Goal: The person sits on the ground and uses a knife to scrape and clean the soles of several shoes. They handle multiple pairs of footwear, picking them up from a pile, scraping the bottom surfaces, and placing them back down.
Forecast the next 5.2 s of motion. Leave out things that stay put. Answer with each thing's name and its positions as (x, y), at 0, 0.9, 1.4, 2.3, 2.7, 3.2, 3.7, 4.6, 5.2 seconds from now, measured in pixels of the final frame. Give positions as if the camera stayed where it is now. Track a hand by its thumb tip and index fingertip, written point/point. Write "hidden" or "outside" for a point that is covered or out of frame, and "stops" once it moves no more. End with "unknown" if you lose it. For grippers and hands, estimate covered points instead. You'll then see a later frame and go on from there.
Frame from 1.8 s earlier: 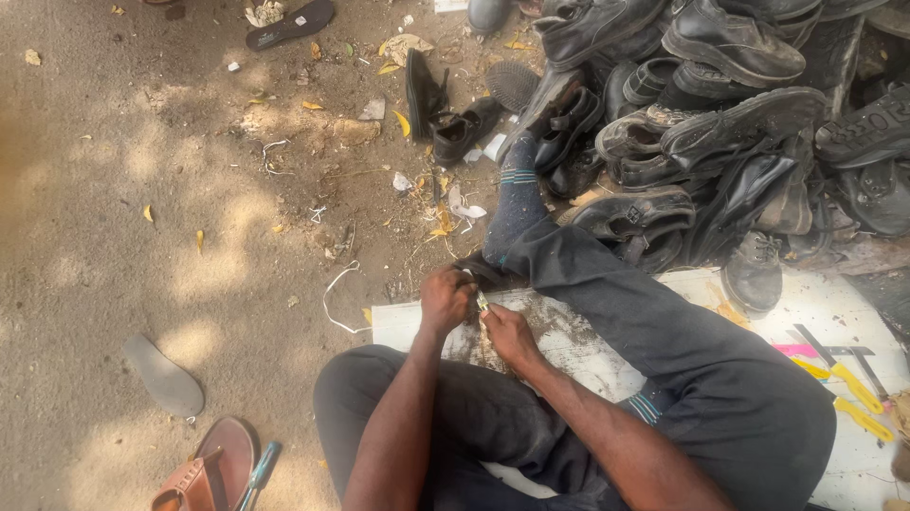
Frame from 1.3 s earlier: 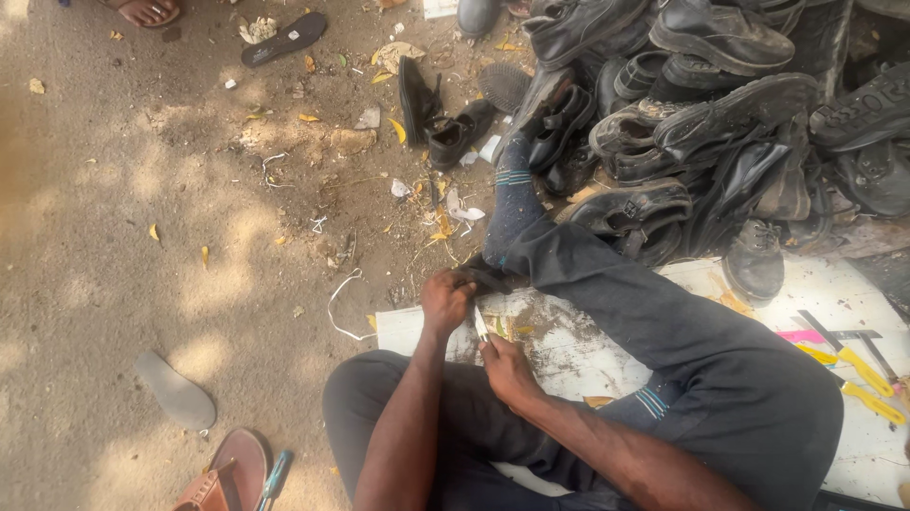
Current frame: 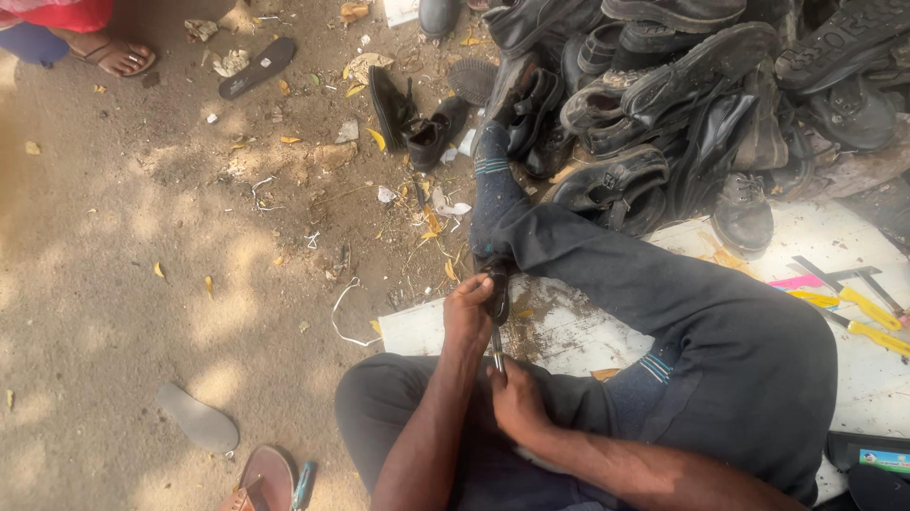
knife with yellow handle: (498, 351) (533, 343) (537, 318) (516, 307) (511, 305) (509, 304) (506, 297) (472, 326) (478, 334)
small black strap shoe: (495, 291) (502, 291) (508, 286) (450, 281) (449, 285) (446, 274) (441, 281) (431, 285) (443, 282)
left hand: (488, 280)/(492, 273) (505, 323)/(505, 323) (518, 319)/(513, 320) (492, 281)/(492, 275) (486, 275)/(486, 270) (471, 258)/(466, 255) (477, 276)/(470, 269) (434, 268)/(434, 262) (420, 265)/(416, 262)
right hand: (491, 367)/(495, 370) (542, 352)/(548, 354) (541, 325)/(547, 329) (527, 323)/(530, 318) (519, 317)/(524, 317) (518, 322)/(520, 304) (512, 310)/(516, 304) (470, 343)/(474, 330) (483, 350)/(486, 346)

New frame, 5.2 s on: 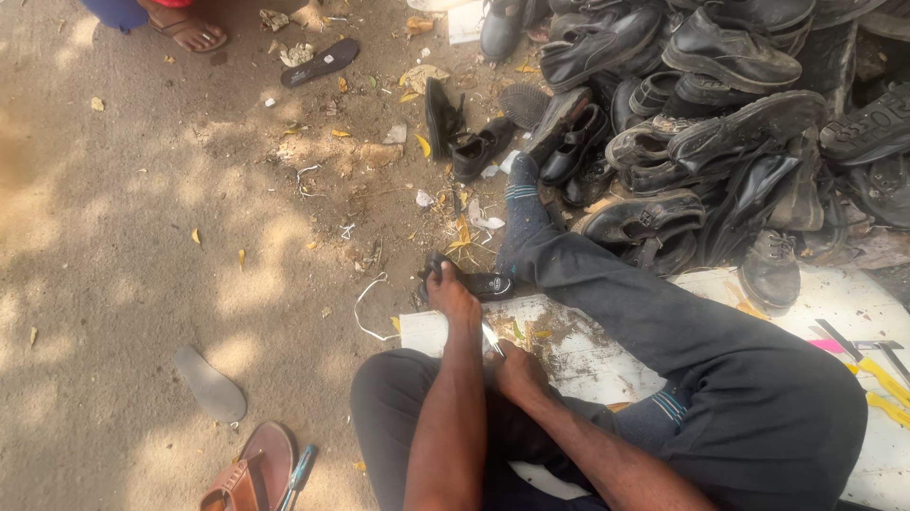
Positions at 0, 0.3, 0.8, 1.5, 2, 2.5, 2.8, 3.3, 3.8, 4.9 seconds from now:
knife with yellow handle: (492, 339) (508, 338) (518, 323) (498, 270) (502, 299) (501, 313) (493, 336) (490, 315) (504, 304) (487, 320)
small black strap shoe: (464, 285) (468, 282) (474, 267) (463, 267) (463, 266) (469, 277) (472, 273) (481, 270) (459, 287) (439, 299)
left hand: (444, 266)/(441, 263) (503, 265)/(493, 255) (494, 277)/(490, 278) (486, 271)/(483, 267) (479, 266)/(479, 261) (467, 274)/(470, 270) (467, 270)/(471, 265) (469, 267)/(470, 263) (435, 276)/(412, 265) (457, 283)/(450, 292)
right hand: (496, 356)/(499, 353) (510, 346)/(511, 339) (516, 331)/(520, 334) (504, 292)/(508, 288) (505, 317)/(507, 303) (505, 328)/(510, 326) (495, 358)/(498, 346) (491, 333)/(491, 336) (508, 331)/(513, 316) (497, 333)/(495, 315)

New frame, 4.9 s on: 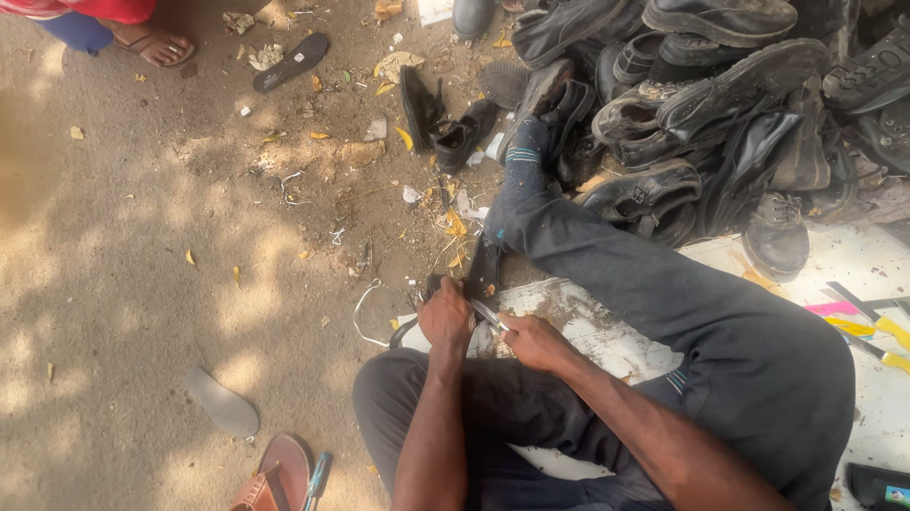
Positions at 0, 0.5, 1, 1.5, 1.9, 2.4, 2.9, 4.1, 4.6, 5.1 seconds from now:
knife with yellow handle: (492, 318) (463, 270) (483, 309) (549, 360) (508, 310) (519, 311) (515, 321) (745, 172) (748, 127) (429, 295)
small black strap shoe: (441, 301) (437, 309) (449, 315) (420, 339) (433, 298) (438, 292) (450, 271) (418, 286) (288, 180) (288, 180)
black shoe sole: (483, 270) (483, 270) (483, 270) (483, 270) (483, 270) (483, 270) (483, 270) (817, 165) hidden hidden
dusty black buckle shoe: (640, 192) (640, 192) (640, 192) (640, 192) (640, 192) (640, 192) (640, 192) (640, 192) (677, 157) (492, 288)
left hand: (458, 283)/(452, 292) (461, 288)/(459, 297) (460, 291)/(460, 303) (397, 328)/(404, 322) (469, 262)/(449, 247) (469, 274)/(455, 260) (449, 275)/(440, 261) (396, 311)/(398, 310) (429, 279)/(422, 270) (440, 299)/(441, 301)
right hand: (503, 332)/(500, 312) (477, 292)/(471, 275) (494, 319)/(487, 304) (571, 370)/(546, 351) (523, 321)/(518, 317) (531, 323)/(528, 323) (525, 331)/(525, 310) (683, 211)/(703, 214) (710, 158)/(724, 155) (453, 305)/(459, 311)

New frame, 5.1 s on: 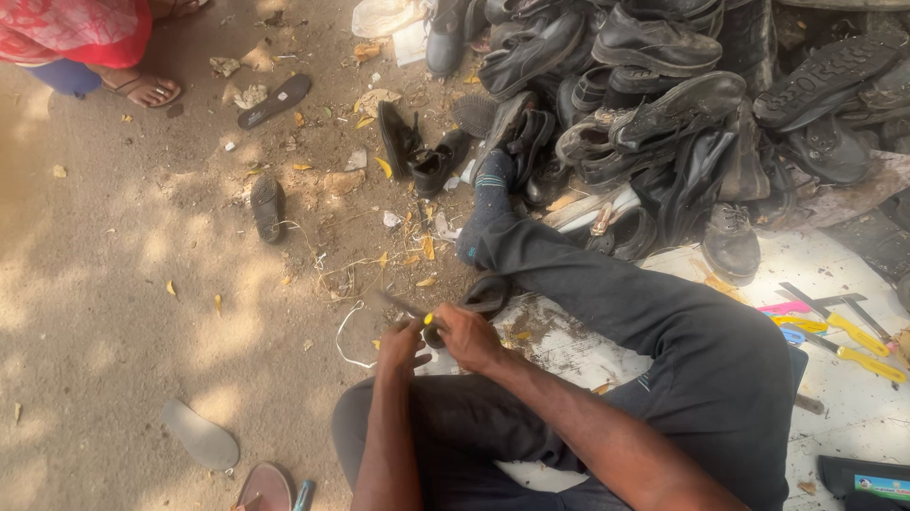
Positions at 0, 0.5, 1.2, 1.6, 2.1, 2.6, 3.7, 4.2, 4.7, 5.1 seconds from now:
knife with yellow handle: (411, 311) (521, 299) (488, 289) (489, 290) (498, 310) (484, 314) (505, 331) (501, 349) (506, 332) (493, 335)
dusty black buckle shoe: (472, 305) (478, 293) (470, 284) (473, 287) (473, 285) (473, 284) (480, 288) (490, 287) (499, 293) (497, 292)
left hand: (422, 316)/(423, 319) (465, 309)/(461, 302) (473, 307)/(474, 297) (474, 302)/(476, 288) (461, 289)/(469, 289) (461, 293)/(463, 286) (479, 298)/(478, 295) (492, 300)/(491, 303) (497, 291)/(501, 298) (493, 291)/(499, 297)
right hand: (434, 321)/(440, 326) (540, 325)/(549, 334) (499, 308)/(504, 301) (498, 308)/(502, 300) (506, 322)/(511, 334) (488, 323)/(489, 339) (514, 349)/(517, 366) (502, 368)/(505, 361) (500, 350)/(497, 364) (491, 346)/(486, 354)

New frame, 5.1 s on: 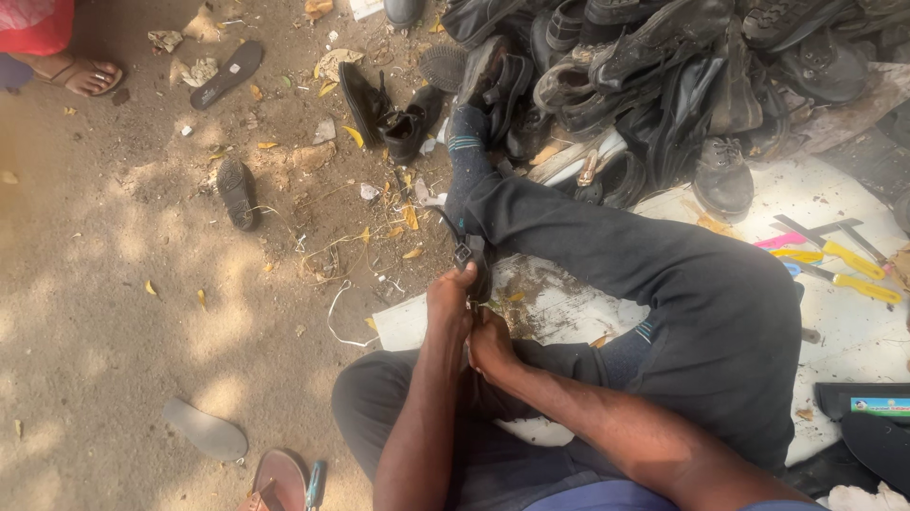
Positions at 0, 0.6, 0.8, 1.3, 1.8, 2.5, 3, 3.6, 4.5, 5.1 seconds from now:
knife with yellow handle: (473, 309) (476, 331) (495, 334) (514, 287) (507, 285) (505, 279) (490, 269) (472, 282) (482, 304) (467, 270)
dusty black buckle shoe: (473, 265) (472, 269) (468, 276) (445, 285) (442, 282) (436, 279) (426, 284) (427, 280) (428, 289) (432, 266)
left hand: (468, 265)/(474, 270) (476, 299)/(484, 281) (467, 306)/(457, 305) (473, 250)/(478, 254) (471, 250)/(469, 251) (468, 254)/(456, 272) (457, 256)/(453, 270) (438, 252)/(438, 244) (426, 247)/(432, 244) (455, 269)/(452, 271)
right hand: (473, 321)/(469, 329) (479, 345)/(476, 354) (503, 352)/(503, 363) (525, 308)/(532, 318) (516, 306)/(518, 315) (517, 297)/(514, 295) (504, 278)/(501, 278) (484, 294)/(489, 299) (486, 314)/(489, 312) (478, 287)/(480, 289)

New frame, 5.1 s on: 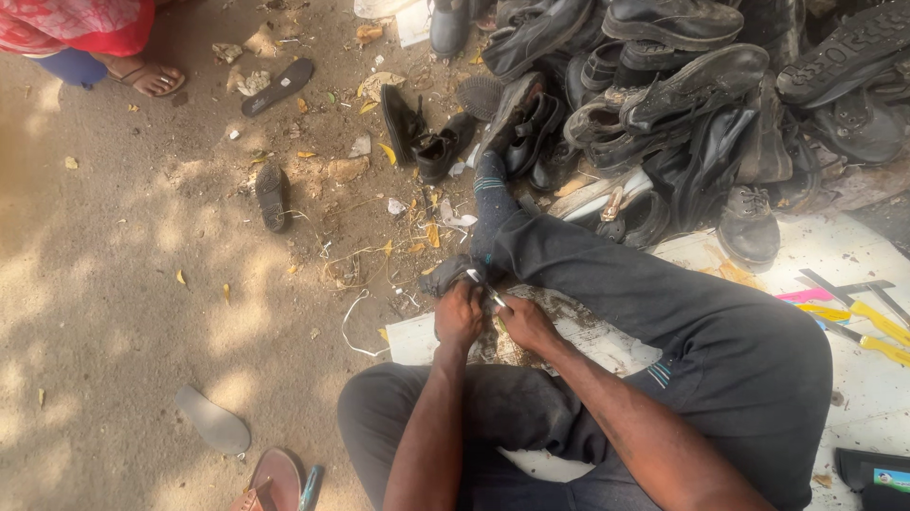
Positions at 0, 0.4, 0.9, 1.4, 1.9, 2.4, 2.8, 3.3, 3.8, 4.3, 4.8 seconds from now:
knife with yellow handle: (489, 291) (481, 291) (485, 348) (486, 372) (452, 407) (513, 342) (504, 310) (481, 314) (474, 318) (468, 321) (510, 335)
dusty black buckle shoe: (455, 284) (454, 289) (465, 283) (465, 287) (462, 302) (450, 310) (451, 299) (435, 304) (432, 319) (440, 329) (367, 350)
left hand: (478, 289)/(474, 291) (473, 284)/(473, 280) (464, 277)/(469, 275) (459, 278)/(465, 279) (461, 280)/(438, 272) (448, 297)/(445, 309) (458, 287)/(457, 296) (456, 286)/(451, 296) (441, 303)/(439, 314) (448, 318)/(444, 328) (352, 349)/(350, 346)
right hand: (498, 309)/(500, 312) (493, 315)/(497, 317) (487, 361)/(489, 370) (487, 394)/(488, 408) (463, 432)/(472, 445) (523, 375)/(522, 384) (516, 338)/(516, 321) (488, 322)/(486, 312) (494, 339)/(484, 330) (488, 336)/(481, 325) (535, 356)/(529, 337)

